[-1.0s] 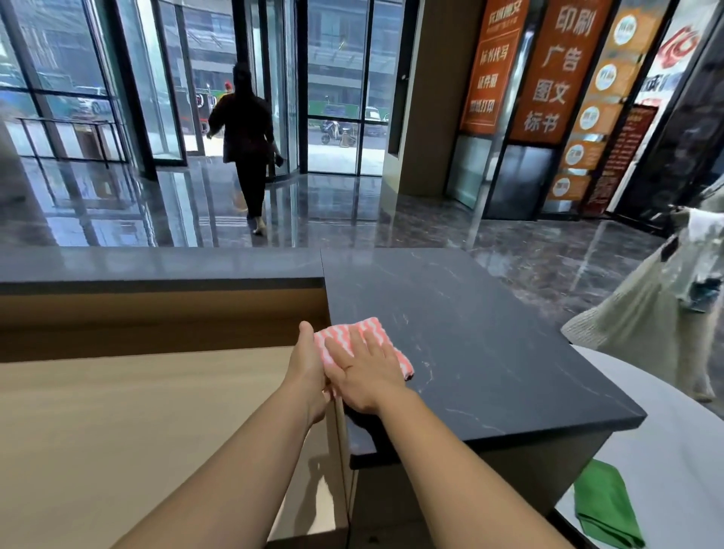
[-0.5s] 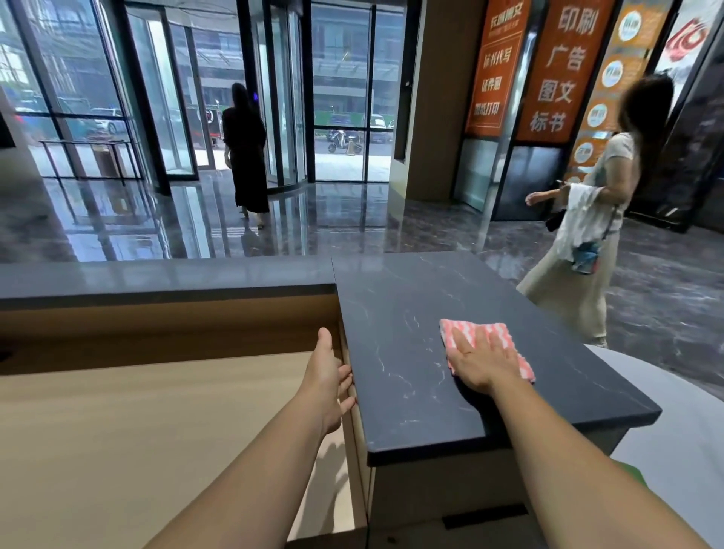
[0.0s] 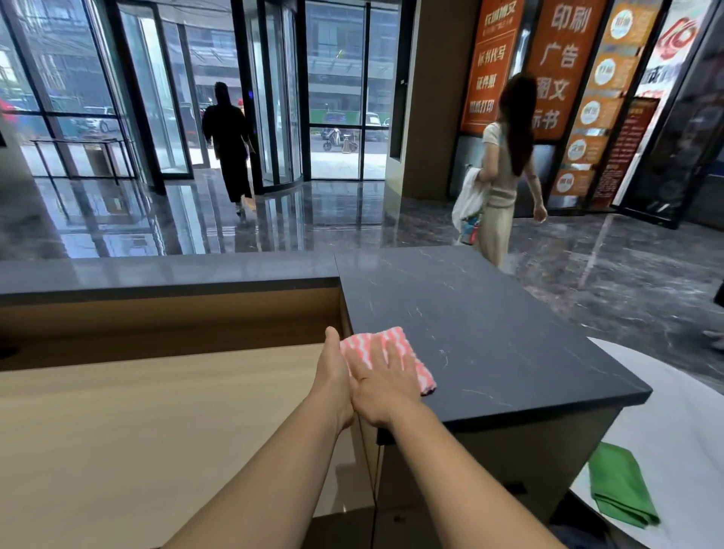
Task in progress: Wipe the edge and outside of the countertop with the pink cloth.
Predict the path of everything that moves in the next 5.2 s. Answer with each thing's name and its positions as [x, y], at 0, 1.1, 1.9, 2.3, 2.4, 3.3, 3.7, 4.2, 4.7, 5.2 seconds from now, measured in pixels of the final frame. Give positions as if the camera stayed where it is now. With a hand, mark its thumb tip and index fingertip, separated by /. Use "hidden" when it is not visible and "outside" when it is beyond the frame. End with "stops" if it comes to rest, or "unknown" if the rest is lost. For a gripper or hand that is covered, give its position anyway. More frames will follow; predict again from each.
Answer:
pink and white zigzag cloth: [387, 359] [395, 384] [516, 354] [425, 306] [407, 298] [359, 280] [369, 308] [391, 375] [407, 411] [488, 394]
left hand: [337, 327]/[364, 350] [332, 339]/[367, 371] [350, 322]/[366, 344] [337, 290]/[348, 318] [333, 285]/[345, 313] [329, 264]/[351, 286] [330, 290]/[361, 321] [340, 355]/[381, 393] [342, 412]/[350, 416] [469, 432]/[458, 398]
right hand: [349, 372]/[349, 341] [361, 402]/[360, 357] [485, 351]/[488, 327] [404, 312]/[404, 289] [387, 301]/[384, 282] [336, 298]/[324, 288] [340, 332]/[326, 321] [354, 414]/[339, 376] [402, 459]/[380, 422] [473, 432]/[458, 394]

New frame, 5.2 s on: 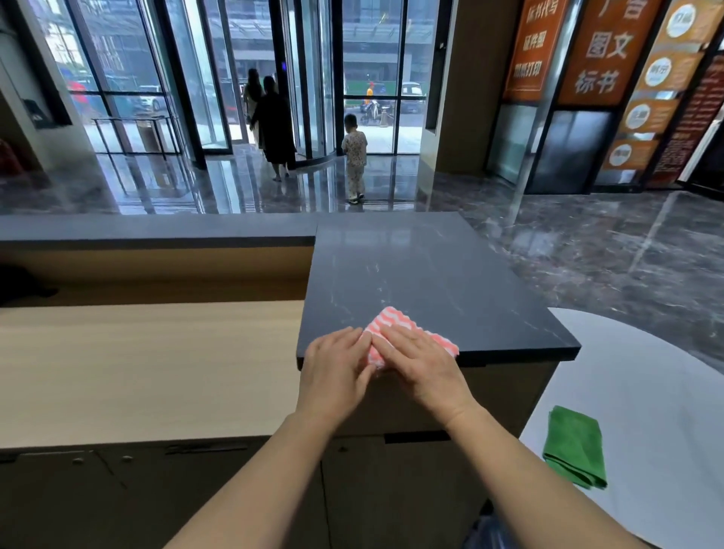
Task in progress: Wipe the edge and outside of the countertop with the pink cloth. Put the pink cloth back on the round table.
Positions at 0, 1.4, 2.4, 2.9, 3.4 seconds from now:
pink and white zigzag cloth: [405, 336] [633, 356] [717, 462] [661, 482] [669, 473]
left hand: [378, 366]/[374, 337] [622, 344]/[632, 336] [676, 455]/[695, 453] [637, 479]/[639, 477] [663, 473]/[661, 455]
right hand: [395, 372]/[375, 334] [646, 371]/[641, 335] outside [707, 491]/[696, 486] [678, 479]/[661, 449]

